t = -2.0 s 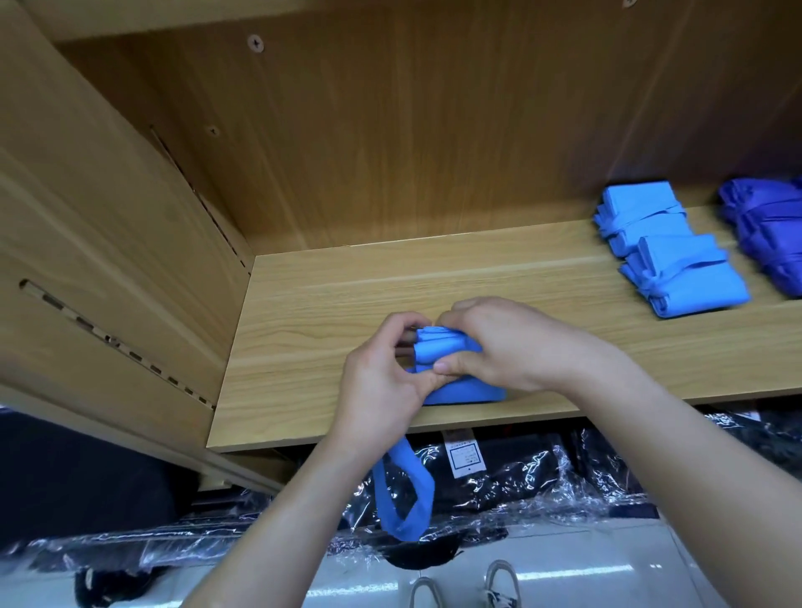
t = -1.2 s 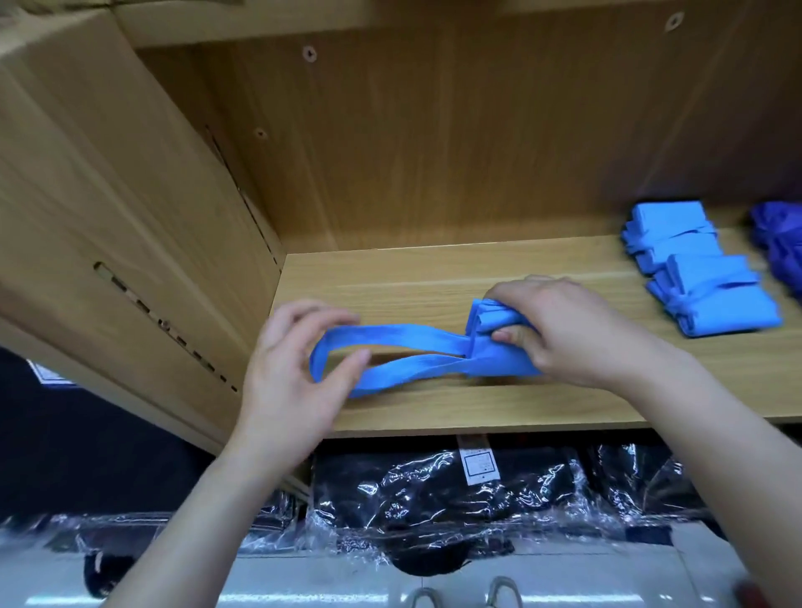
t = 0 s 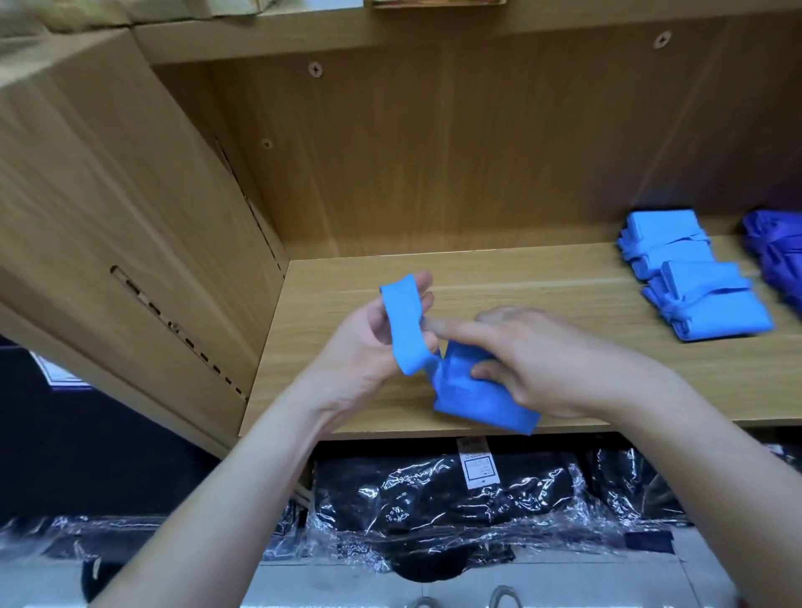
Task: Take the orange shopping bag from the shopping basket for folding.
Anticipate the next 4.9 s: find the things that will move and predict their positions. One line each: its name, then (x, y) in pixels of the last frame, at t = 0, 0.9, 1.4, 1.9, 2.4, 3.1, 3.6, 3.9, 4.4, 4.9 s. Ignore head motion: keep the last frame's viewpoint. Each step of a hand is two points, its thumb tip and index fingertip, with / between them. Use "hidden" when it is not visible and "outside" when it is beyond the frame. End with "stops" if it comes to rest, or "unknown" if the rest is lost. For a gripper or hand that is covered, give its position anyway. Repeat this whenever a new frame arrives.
light blue fabric tote bag: (480, 389) (542, 434) (533, 402) (497, 413) (497, 397) (522, 361) (479, 339) (482, 335) (466, 327) (461, 349)
left hand: (454, 344)/(433, 282) (434, 387)/(457, 373) (436, 323)/(448, 250) (456, 337)/(457, 289) (382, 322)/(387, 297) (470, 415)/(437, 363) (465, 378)/(450, 357) (457, 366)/(442, 353) (477, 383)/(470, 369) (463, 350)/(465, 350)
right hand: (463, 369)/(414, 324) (482, 407)/(475, 423) (500, 362)/(467, 330) (468, 392)/(426, 355) (478, 378)/(460, 350) (540, 332)/(494, 297) (483, 317)/(489, 310) (487, 319)/(517, 305) (471, 325)/(489, 289) (474, 338)/(455, 317)

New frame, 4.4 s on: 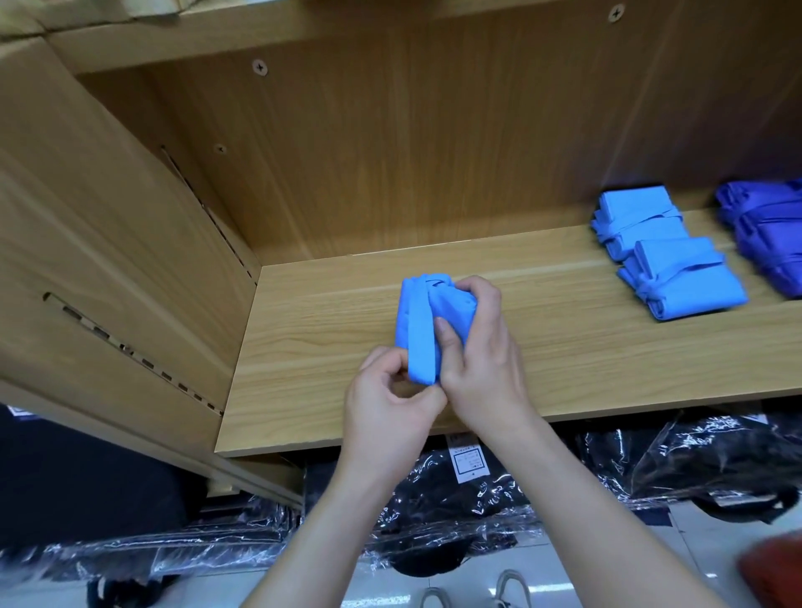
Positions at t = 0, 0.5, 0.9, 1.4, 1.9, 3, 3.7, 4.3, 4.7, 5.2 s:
light blue fabric tote bag: (432, 326) (431, 347) (430, 342) (454, 359) (446, 353) (457, 347) (533, 397) (740, 366) (749, 343) (742, 340)
left hand: (445, 383)/(438, 369) (433, 348)/(433, 349) (449, 353)/(403, 325) (463, 384)/(444, 319) (462, 387)/(452, 291) (432, 338)/(427, 320) (536, 371)/(552, 345) (721, 413)/(726, 308) (738, 377)/(709, 297) (729, 372)/(708, 310)
right hand: (438, 323)/(453, 285) (442, 335)/(424, 315) (451, 325)/(451, 310) (446, 366)/(428, 299) (465, 373)/(458, 313) (505, 333)/(507, 289) (549, 400)/(557, 346) (748, 355)/(752, 331) (762, 322)/(744, 309) (770, 351)/(764, 307)

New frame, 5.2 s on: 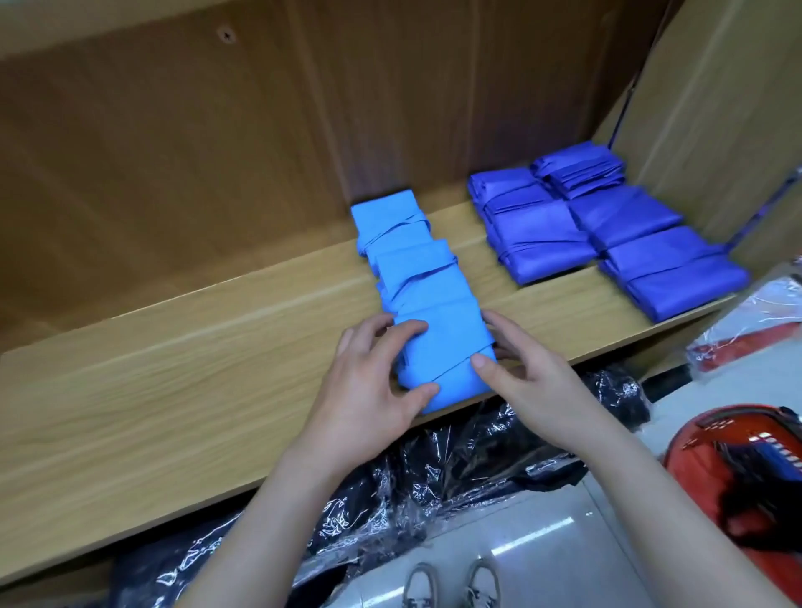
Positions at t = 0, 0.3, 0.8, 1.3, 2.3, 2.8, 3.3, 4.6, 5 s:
left hand: (434, 388)/(419, 325) (428, 366)/(429, 333) (657, 493)/(685, 502) outside outside outside outside outside outside
right hand: (471, 358)/(471, 311) (536, 347)/(532, 320) outside outside outside outside outside outside outside

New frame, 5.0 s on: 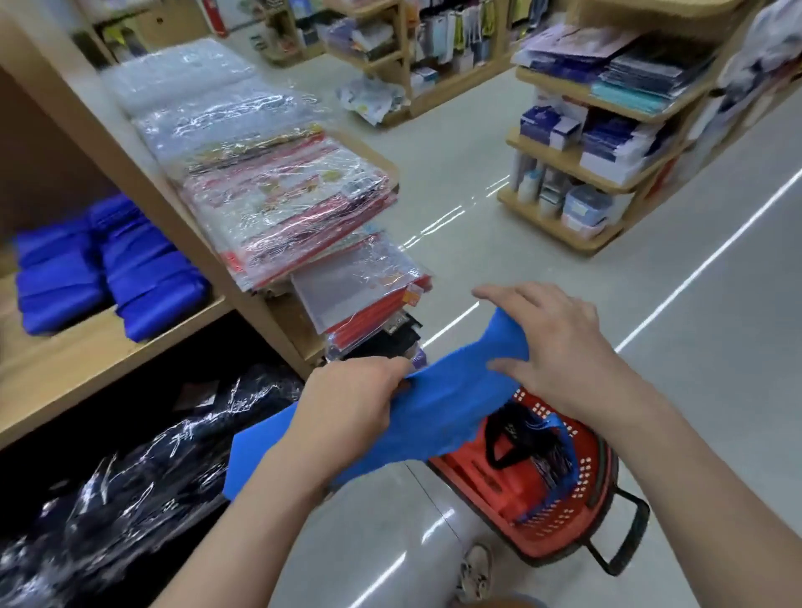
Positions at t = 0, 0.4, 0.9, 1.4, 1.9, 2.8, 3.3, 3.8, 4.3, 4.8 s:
light blue fabric tote bag: (420, 407) (167, 545) outside outside hidden outside outside outside outside outside
left hand: (391, 372)/(400, 367) outside outside unknown
right hand: (487, 364)/(475, 298) (294, 375)/(291, 377) outside outside outside outside outside outside outside outside

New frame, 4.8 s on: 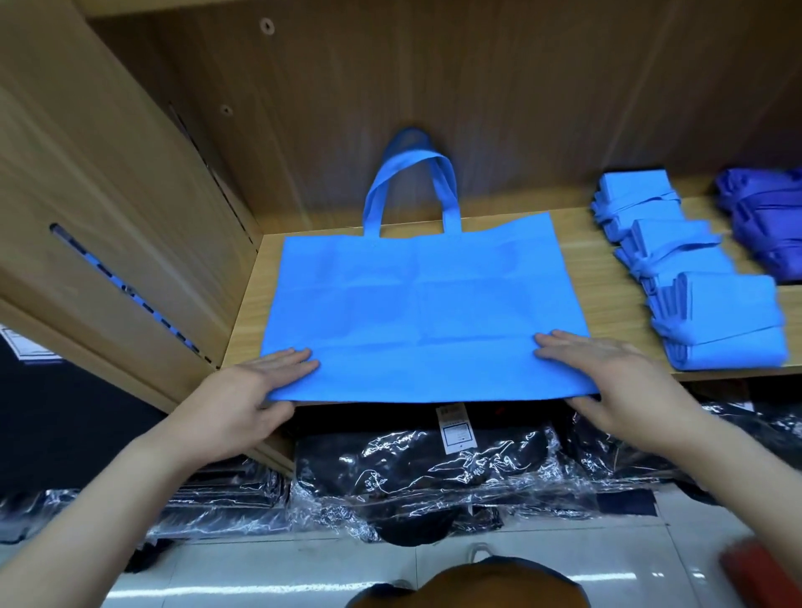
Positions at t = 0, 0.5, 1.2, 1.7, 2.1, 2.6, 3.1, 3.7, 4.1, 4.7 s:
light blue fabric tote bag: (424, 313) (421, 329) (416, 336) (418, 334) (416, 316) (419, 331) (424, 334) (412, 350) (407, 338) (445, 342)
left hand: (290, 399)/(320, 353) (283, 352)/(284, 362) (284, 372)/(310, 341) (268, 396)/(303, 354) (285, 346)/(284, 339) (277, 340)/(251, 372) (347, 362)/(344, 338) (292, 471)/(330, 395) (335, 315)/(307, 258) (431, 361)/(403, 341)
right hand: (557, 398)/(535, 353) (563, 319)/(567, 331) (549, 329)/(532, 301) (543, 393)/(521, 323) (550, 329)/(553, 334) (551, 291)/(573, 285) (546, 305)/(539, 249) (438, 350)/(415, 317) (389, 406)/(383, 392) (461, 329)/(482, 282)

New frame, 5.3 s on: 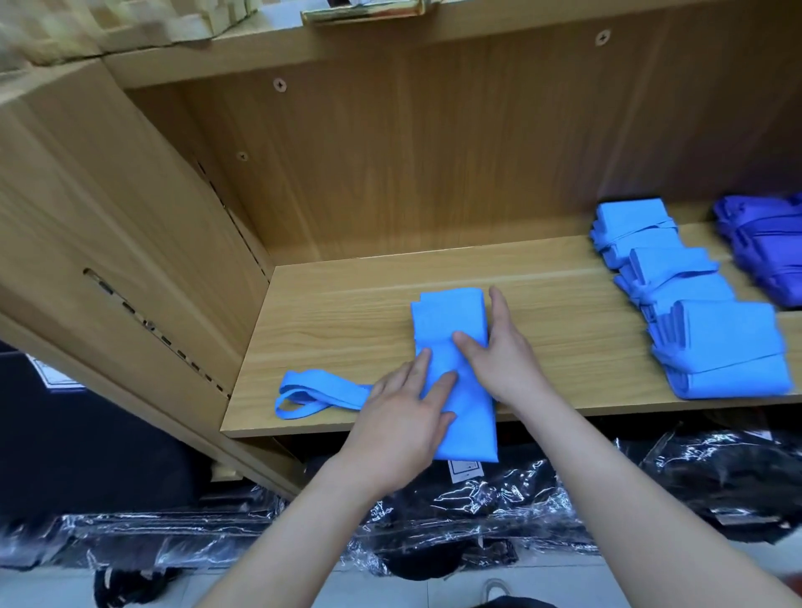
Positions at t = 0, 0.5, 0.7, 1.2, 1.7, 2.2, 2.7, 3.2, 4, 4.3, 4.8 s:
light blue fabric tote bag: (454, 370) (455, 372) (452, 356) (455, 339) (449, 349) (451, 373) (464, 373) (479, 343) (493, 353) (506, 352) (456, 359)
left hand: (454, 409)/(449, 366) (434, 441)/(458, 372) (448, 415)/(443, 383) (455, 324)/(418, 318) (450, 348)/(433, 299) (446, 359)/(448, 329) (463, 370)/(463, 337) (363, 368)/(367, 353) (392, 437)/(399, 380) (378, 432)/(362, 430) (403, 333)/(387, 257)
right hand: (458, 331)/(494, 282) (448, 333)/(468, 296) (448, 335)/(466, 302) (480, 268)/(446, 303) (474, 295)/(459, 315) (425, 341)/(440, 347) (451, 380)/(453, 339) (479, 349)/(495, 335) (484, 358)/(507, 332) (495, 356)/(504, 337) (456, 366)/(391, 295)

